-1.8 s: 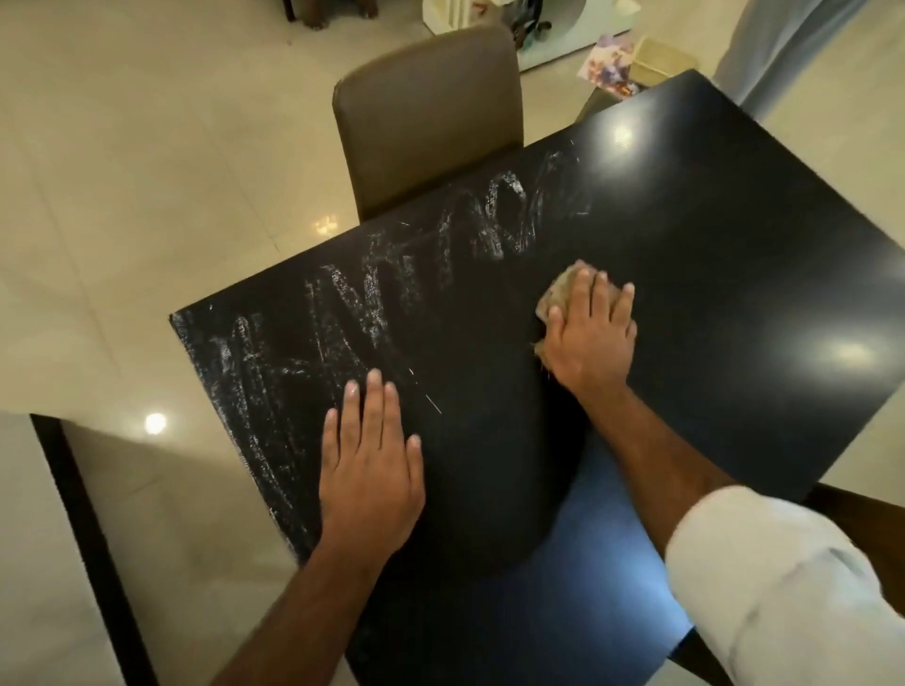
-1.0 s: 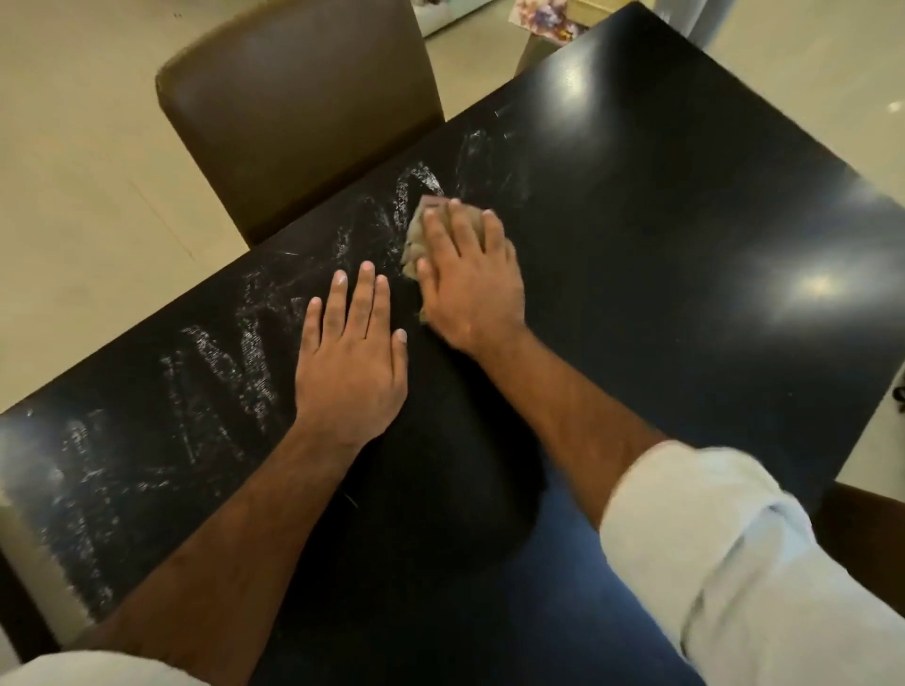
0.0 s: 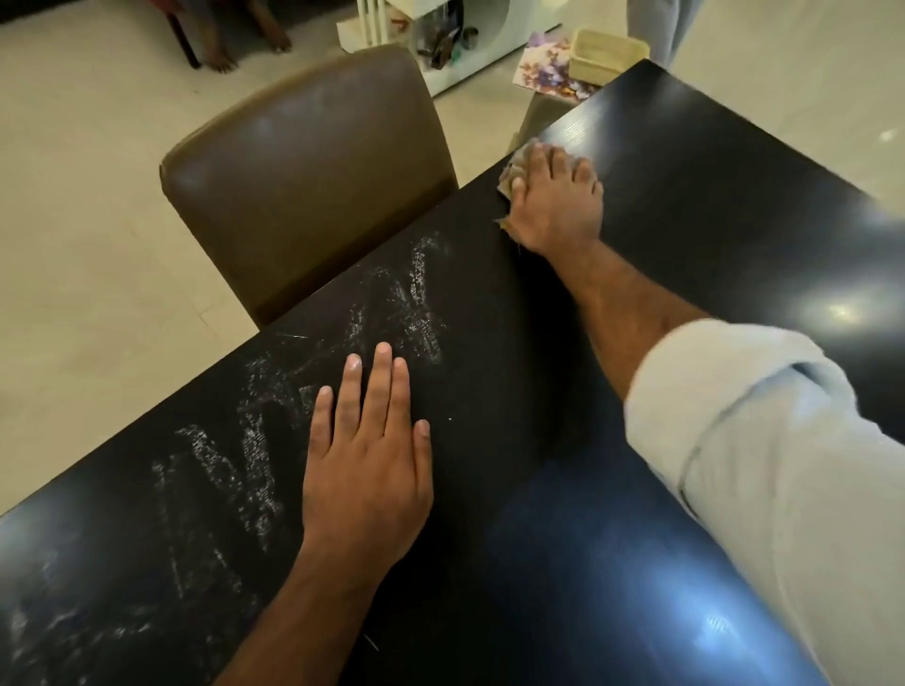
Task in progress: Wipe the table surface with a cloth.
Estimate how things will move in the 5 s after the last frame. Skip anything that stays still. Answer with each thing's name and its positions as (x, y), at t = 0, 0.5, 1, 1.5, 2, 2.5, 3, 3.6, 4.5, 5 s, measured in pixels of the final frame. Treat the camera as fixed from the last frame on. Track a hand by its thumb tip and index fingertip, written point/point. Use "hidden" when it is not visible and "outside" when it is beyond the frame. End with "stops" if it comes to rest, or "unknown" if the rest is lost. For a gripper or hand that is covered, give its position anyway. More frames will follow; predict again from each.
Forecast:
brown cleaning cloth: (537, 180) (517, 235) (412, 390) (346, 308) (498, 287) (538, 594) (446, 453) (461, 448) outside outside
left hand: (420, 422)/(393, 360) (417, 425)/(390, 362) (359, 493)/(304, 431) (357, 497)/(303, 431) (331, 502)/(290, 435) (332, 533)/(289, 459) (357, 630)/(328, 540) (321, 629)/(294, 539) outside outside
right hand: (517, 183)/(542, 150) (499, 240)/(518, 192) (397, 423)/(393, 360) (319, 338)/(326, 281) (476, 303)/(486, 255) (521, 636)/(524, 544) (410, 489)/(430, 417) (429, 477)/(448, 411) outside/(567, 650) outside/(564, 656)

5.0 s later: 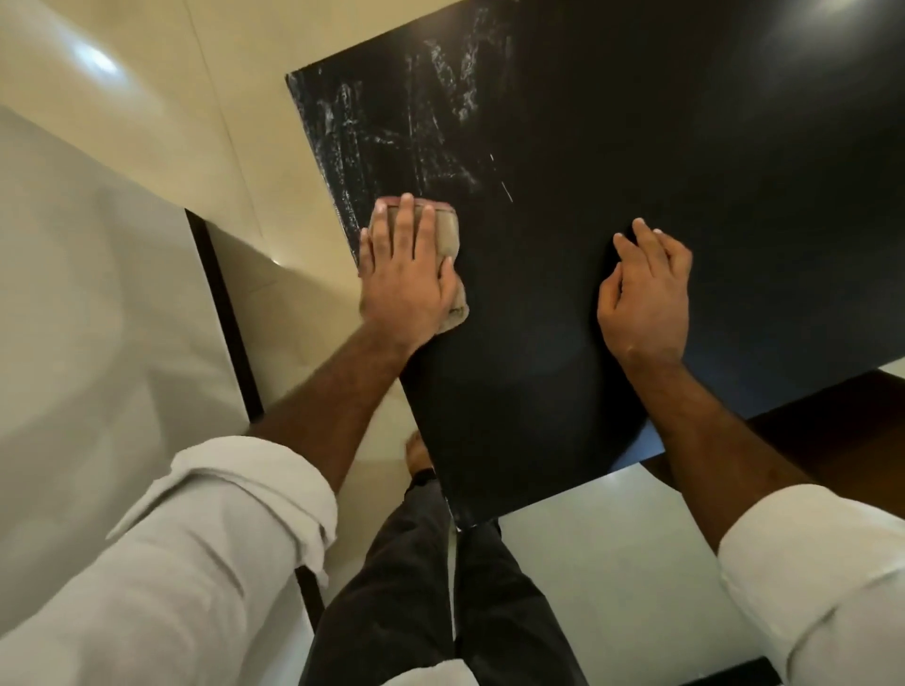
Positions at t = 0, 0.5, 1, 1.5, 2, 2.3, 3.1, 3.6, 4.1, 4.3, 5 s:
brown cleaning cloth: (419, 255) (450, 446) (510, 423) (449, 366) (403, 359) (482, 328) (458, 251) (517, 190) (516, 197) (540, 96) outside
left hand: (443, 261)/(418, 210) (475, 486)/(457, 419) (540, 465)/(529, 395) (479, 378)/(446, 319) (432, 367)/(401, 311) (509, 357)/(499, 287) (471, 283)/(486, 219) (536, 197)/(545, 131) (438, 151)/(436, 100) (438, 153)/(435, 102) (425, 130)/(418, 75)
right hand: (621, 265)/(629, 238) (624, 260)/(632, 233) (605, 273)/(614, 249) (529, 398)/(530, 354) (545, 369)/(549, 322) (555, 368)/(551, 326) (559, 371)/(557, 322) (568, 243)/(582, 216) (481, 206)/(521, 163) (506, 90)/(545, 58) outside

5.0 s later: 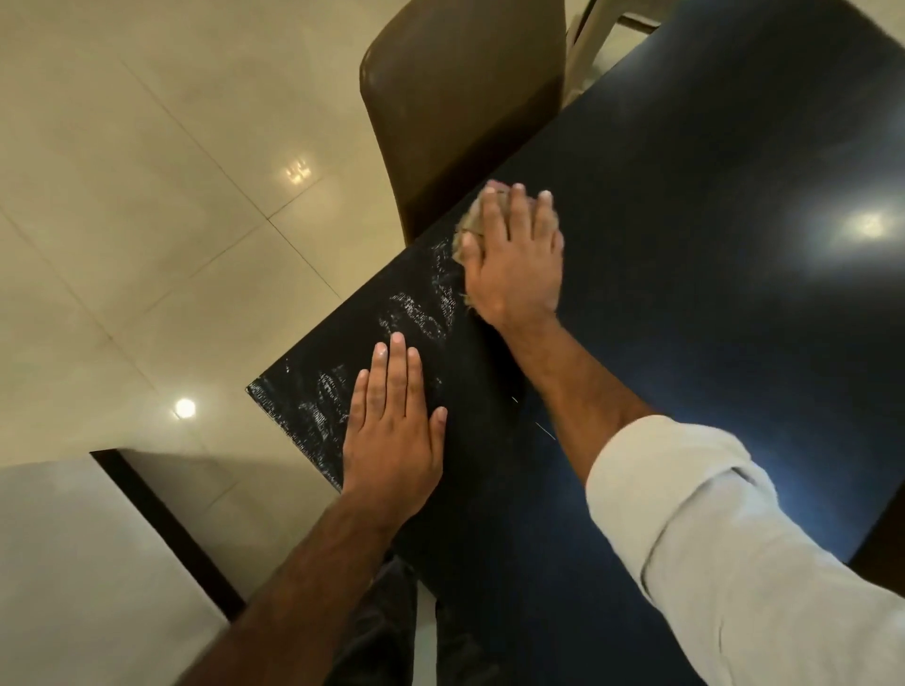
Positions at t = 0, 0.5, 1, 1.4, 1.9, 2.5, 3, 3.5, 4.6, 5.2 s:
brown cleaning cloth: (498, 233) (524, 213) (545, 316) (418, 283) (474, 291) (432, 414) (304, 357) (294, 436) (503, 269) (565, 293)
left hand: (438, 407)/(406, 350) (435, 405)/(403, 351) (431, 439)/(388, 386) (431, 442)/(379, 391) (403, 445)/(344, 394) (502, 423)/(461, 365) (358, 346)/(311, 302) (348, 438)/(306, 386) (559, 306)/(554, 241) (609, 335)/(614, 271)
right hand: (470, 240)/(498, 197) (497, 214)/(529, 179) (523, 324)/(551, 273) (392, 301)/(402, 244) (446, 302)/(468, 250) (518, 344)/(510, 311) (515, 339)/(511, 311) (522, 338)/(514, 312) (585, 330)/(603, 301) (700, 389)/(705, 353)

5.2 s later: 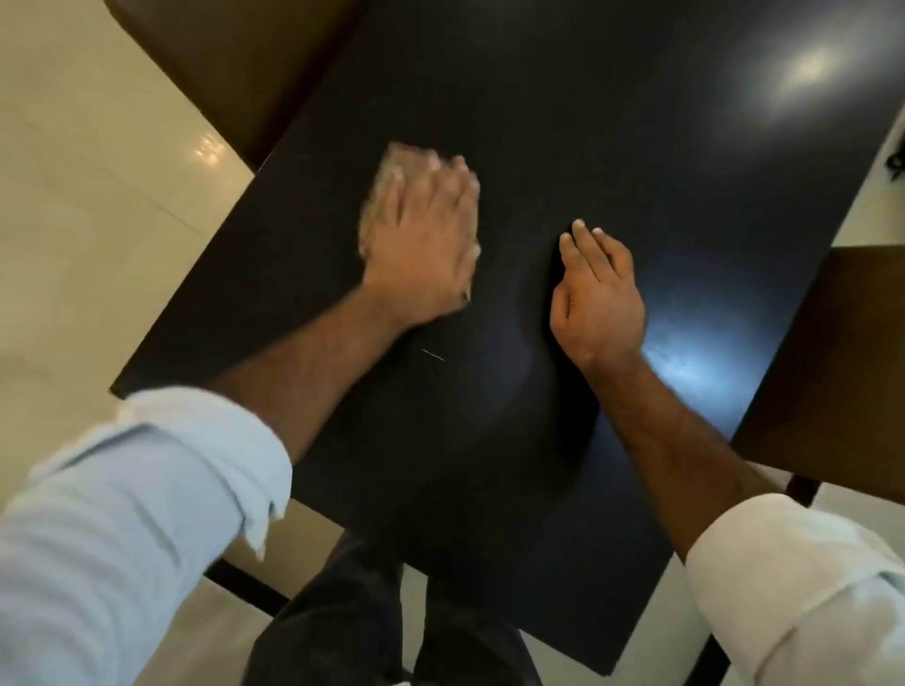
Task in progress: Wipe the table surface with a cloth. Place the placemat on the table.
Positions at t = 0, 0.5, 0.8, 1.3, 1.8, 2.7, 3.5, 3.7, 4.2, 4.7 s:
brown cleaning cloth: (416, 209) (526, 532) (535, 577) outside outside outside outside outside outside outside
left hand: (471, 243)/(461, 172) (591, 603)/(602, 538) (565, 665)/(599, 606) outside outside outside outside outside outside outside
right hand: (574, 275)/(576, 237) (619, 468)/(607, 424) (624, 609)/(617, 562) outside outside outside outside outside outside outside

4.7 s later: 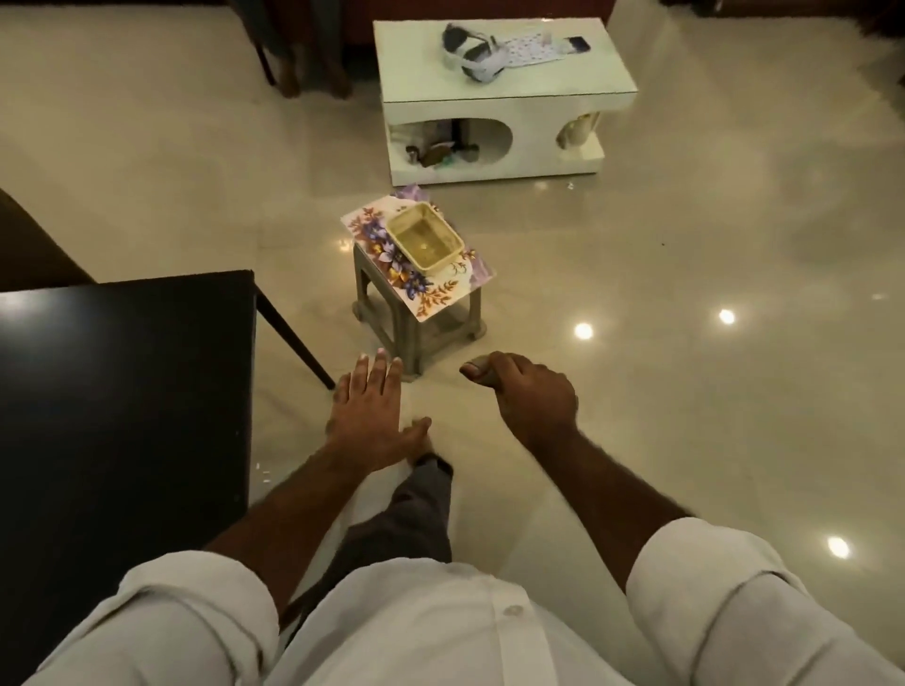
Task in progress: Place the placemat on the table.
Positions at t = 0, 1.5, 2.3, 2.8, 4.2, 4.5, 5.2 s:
brown cleaning cloth: (481, 371) (420, 234) (421, 224) (395, 206) hidden hidden hidden
yellow plastic basket: (424, 236) (423, 231) (420, 225) (393, 203) hidden hidden (422, 107)
floral placemat: (417, 255) (417, 255) (417, 255) (418, 253) hidden (468, 152) (289, 153)
left hand: (431, 415)/(392, 354) (409, 241)/(403, 246) (411, 237)/(408, 238) (380, 223)/(379, 221) unknown
right hand: (497, 377)/(498, 365) (428, 227)/(419, 221) (462, 230)/(471, 227) (459, 255)/(482, 251) unknown

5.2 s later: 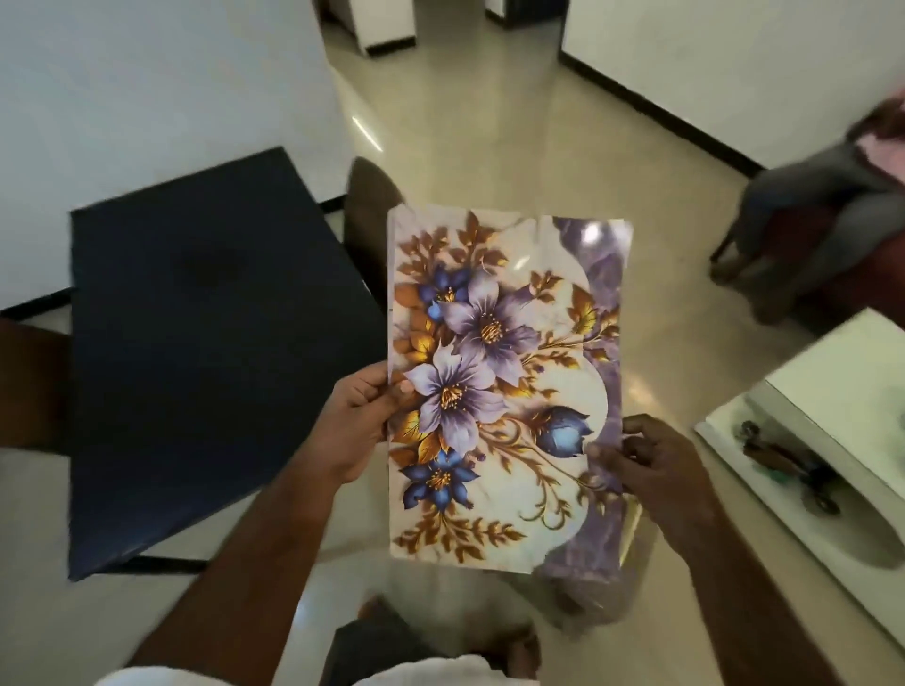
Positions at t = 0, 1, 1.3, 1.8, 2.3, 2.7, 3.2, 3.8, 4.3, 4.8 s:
floral placemat: (506, 393) (210, 286) (203, 300) (205, 303) (206, 300) (202, 312) (226, 244) (289, 256) stops
floral placemat: hidden (185, 278) (190, 291) (193, 296) (196, 288) stops
left hand: (411, 385)/(428, 368) (139, 322)/(136, 325) (160, 335)/(153, 342) (169, 341)/(148, 350) (173, 348)/(167, 348) (176, 347)/(171, 355) (171, 276)/(171, 272) (241, 271)/(237, 274) stops
right hand: (591, 453)/(600, 440) (262, 274)/(273, 271) (250, 284)/(259, 280) (261, 295)/(274, 287) (249, 280)/(268, 285) (252, 304)/(259, 293) (287, 246)/(287, 242) (338, 243)/(345, 244) stops

